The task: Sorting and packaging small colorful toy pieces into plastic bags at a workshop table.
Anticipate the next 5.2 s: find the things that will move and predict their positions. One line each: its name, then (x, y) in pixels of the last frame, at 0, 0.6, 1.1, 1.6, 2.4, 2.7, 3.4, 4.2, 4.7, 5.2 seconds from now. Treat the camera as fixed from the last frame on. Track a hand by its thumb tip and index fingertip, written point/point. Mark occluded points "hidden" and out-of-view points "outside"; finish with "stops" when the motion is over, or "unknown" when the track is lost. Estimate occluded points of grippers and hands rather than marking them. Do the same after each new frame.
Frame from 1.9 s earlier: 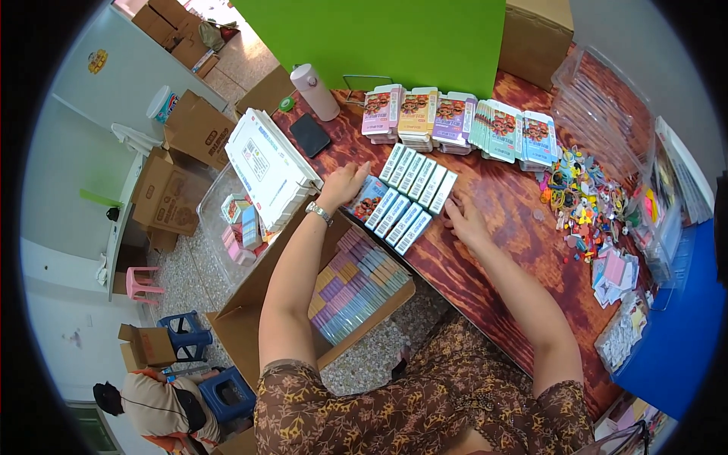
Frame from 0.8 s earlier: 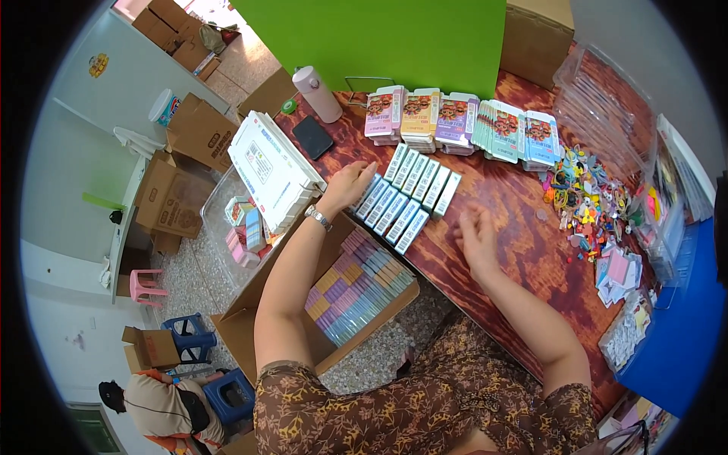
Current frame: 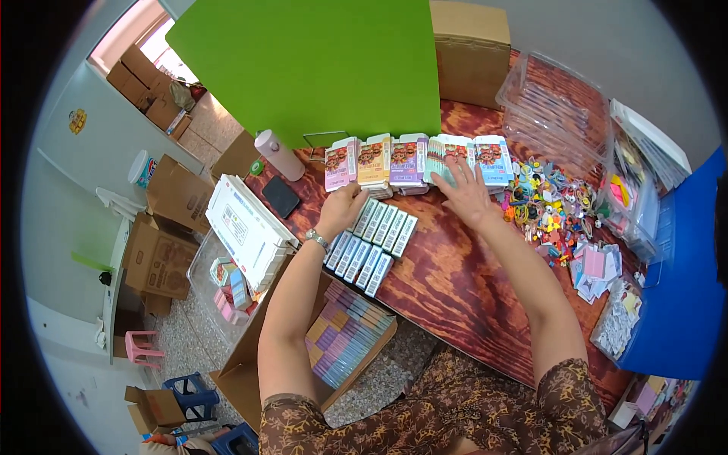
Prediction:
bunch of flat purple cartons: (407, 159) (407, 159) (413, 152) (414, 155) (450, 190) (499, 277) (516, 320) stops
purple printed carton: hidden hidden hidden hidden hidden hidden (516, 306) (547, 335) stops
left hand: (367, 194)/(361, 189) (418, 173)/(407, 156) (434, 169)/(404, 154) (423, 165)/(397, 155) (458, 204)/(457, 179) (495, 297)/(483, 256) (514, 313)/(502, 274) (537, 344)/(543, 323) (539, 346)/(542, 313) (535, 344)/(541, 313)
right hand: (445, 199)/(435, 172) (443, 192)/(436, 169) (443, 196)/(439, 170) (443, 198)/(440, 173) (477, 189)/(477, 178) (500, 271)/(503, 254) (527, 321)/(540, 303) (565, 336)/(567, 326) (552, 342)/(556, 330) (550, 342)/(552, 333)

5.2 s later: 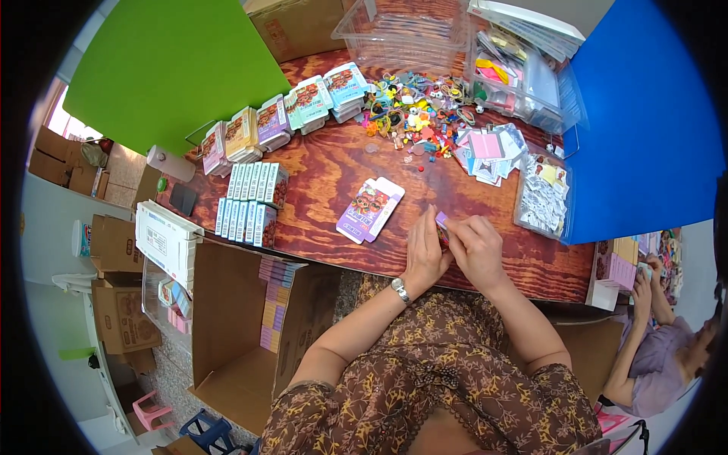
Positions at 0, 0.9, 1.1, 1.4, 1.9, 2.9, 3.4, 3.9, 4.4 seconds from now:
purple printed carton: (441, 231) (445, 229) (443, 228) (481, 223) (498, 220) stops
purple printed carton: hidden hidden hidden hidden (377, 197) (429, 216) (432, 223) (428, 226) (427, 230)
left hand: (447, 244)/(430, 206) (447, 238)/(424, 203) (450, 236)/(425, 200) (412, 215)/(380, 177) (393, 217)/(354, 181) (434, 232)/(417, 204) (441, 240)/(429, 213) (437, 239)/(410, 197) (431, 241)/(415, 203)
right hand: (454, 233)/(450, 221) (460, 242)/(457, 219) (460, 238)/(458, 215) (498, 205)/(495, 187) (450, 217)/(446, 190) (437, 232)/(437, 215) (451, 213)/(441, 210) (440, 225)/(439, 214) (440, 234)/(438, 218)

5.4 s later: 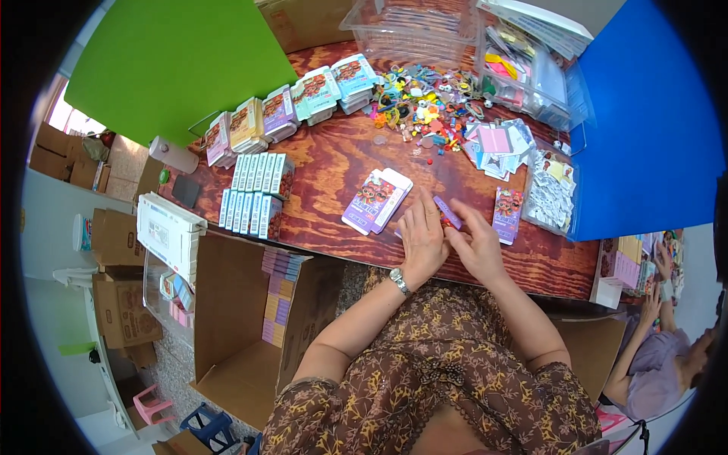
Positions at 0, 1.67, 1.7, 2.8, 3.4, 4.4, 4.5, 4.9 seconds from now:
purple printed carton: (441, 218) (476, 207) stops
purple printed carton: hidden (430, 203) (431, 203) (433, 219) (431, 218) (509, 212) stops
left hand: (446, 232)/(421, 189) (429, 217)/(405, 182) (431, 218)/(407, 182) (444, 234)/(425, 197) (439, 231)/(414, 191) (397, 209)/(365, 170) (395, 210)/(364, 172) (411, 211)/(373, 173)
right hand: (453, 228)/(452, 204) (426, 222)/(426, 204) (428, 222)/(426, 205) (444, 223)/(442, 211) (448, 227)/(443, 211) (528, 190)/(525, 176) (528, 187)/(527, 170) (450, 212)/(447, 188)

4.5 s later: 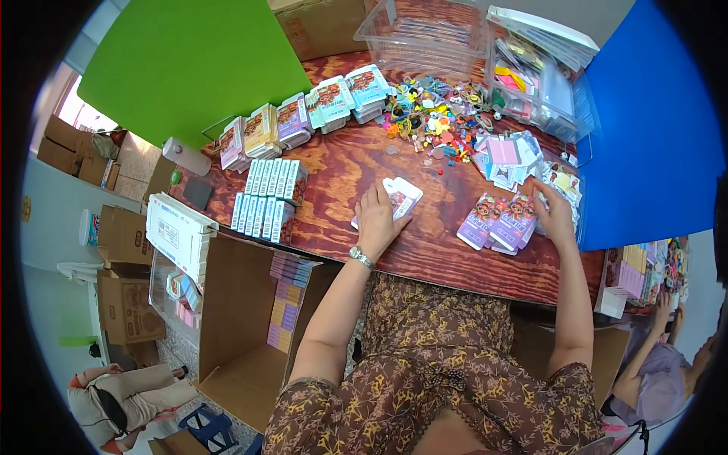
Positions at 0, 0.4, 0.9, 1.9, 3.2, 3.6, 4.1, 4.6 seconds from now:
purple printed carton: hidden (414, 201) (440, 219) (439, 225) (441, 230) (441, 230) (445, 224) (449, 228)
left hand: (407, 218)/(377, 179) (423, 219)/(387, 181) (446, 236)/(426, 199) (452, 242)/(431, 210) (448, 244)/(423, 204) (445, 241)/(420, 204) (445, 239)/(420, 200) (460, 246)/(436, 199)
right hand: (537, 198)/(536, 181) (461, 220)/(459, 197) (447, 235)/(447, 220) (450, 232)/(450, 224) (461, 237)/(459, 215) (456, 242)/(453, 219) (452, 242)/(465, 208) (460, 241)/(455, 221)

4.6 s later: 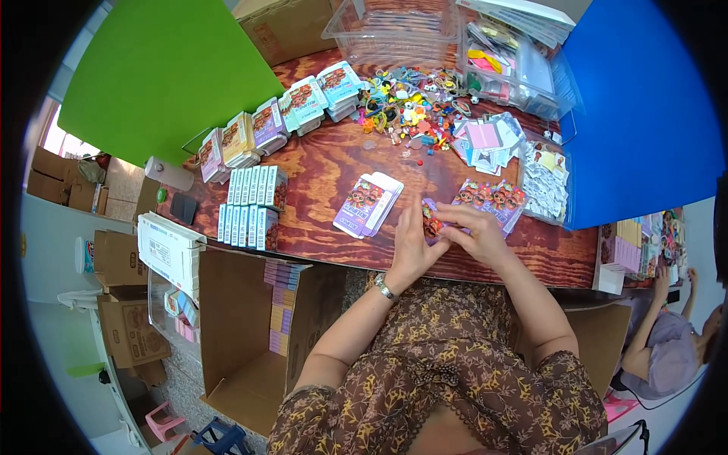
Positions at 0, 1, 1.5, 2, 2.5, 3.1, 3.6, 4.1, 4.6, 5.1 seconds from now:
purple printed carton: (430, 221) (466, 201) (466, 201) (466, 201) (466, 201) (466, 201) (466, 201) (466, 201) hidden hidden
purple printed carton: hidden (379, 198) (405, 210) (408, 215) (416, 221) (409, 225) (412, 225) (414, 224) (435, 214) (468, 209)
left hand: (445, 236)/(415, 192) (400, 211)/(350, 177) (422, 223)/(384, 189) (427, 228)/(397, 198) (432, 234)/(411, 210) (436, 234)/(403, 202) (434, 234)/(404, 201) (432, 230)/(403, 197) (430, 228)/(400, 186) (383, 211)/(345, 175)
right hand: (443, 232)/(437, 212) (441, 212)/(431, 191) (420, 223)/(419, 203) (424, 236)/(418, 222) (429, 233)/(427, 220) (426, 227)/(426, 214) (432, 225)/(426, 213) (440, 230)/(436, 203) (459, 203)/(457, 185) (490, 183)/(489, 162)

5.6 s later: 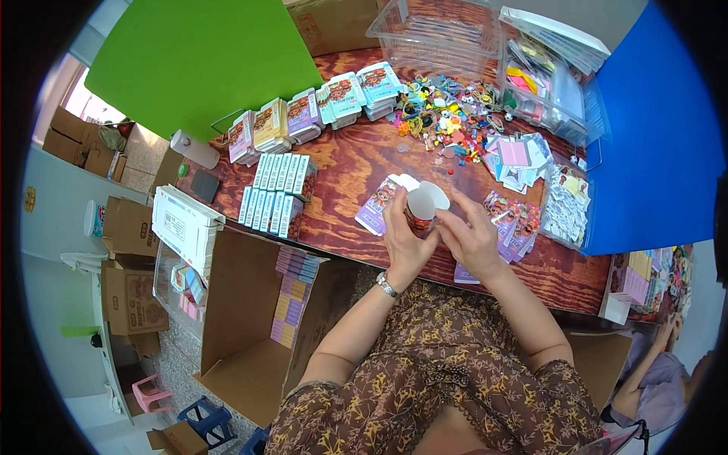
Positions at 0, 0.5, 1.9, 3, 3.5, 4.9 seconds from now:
bunch of flat purple cartons: (383, 205) (383, 205) (383, 205) (383, 205) (383, 205) (406, 200)
purple printed carton: (422, 209) (443, 223) (441, 225) (437, 221) (452, 210) (444, 213)
left hand: (434, 224)/(404, 192) (449, 238)/(431, 214) (449, 236)/(423, 200) (444, 234)/(418, 193) (398, 220)/(366, 192) (392, 219)/(397, 192)
right hand: (441, 229)/(441, 210) (462, 210)/(458, 205) (457, 232)/(454, 215) (448, 240)/(449, 215) (479, 204)/(480, 190) (467, 213)/(464, 200)

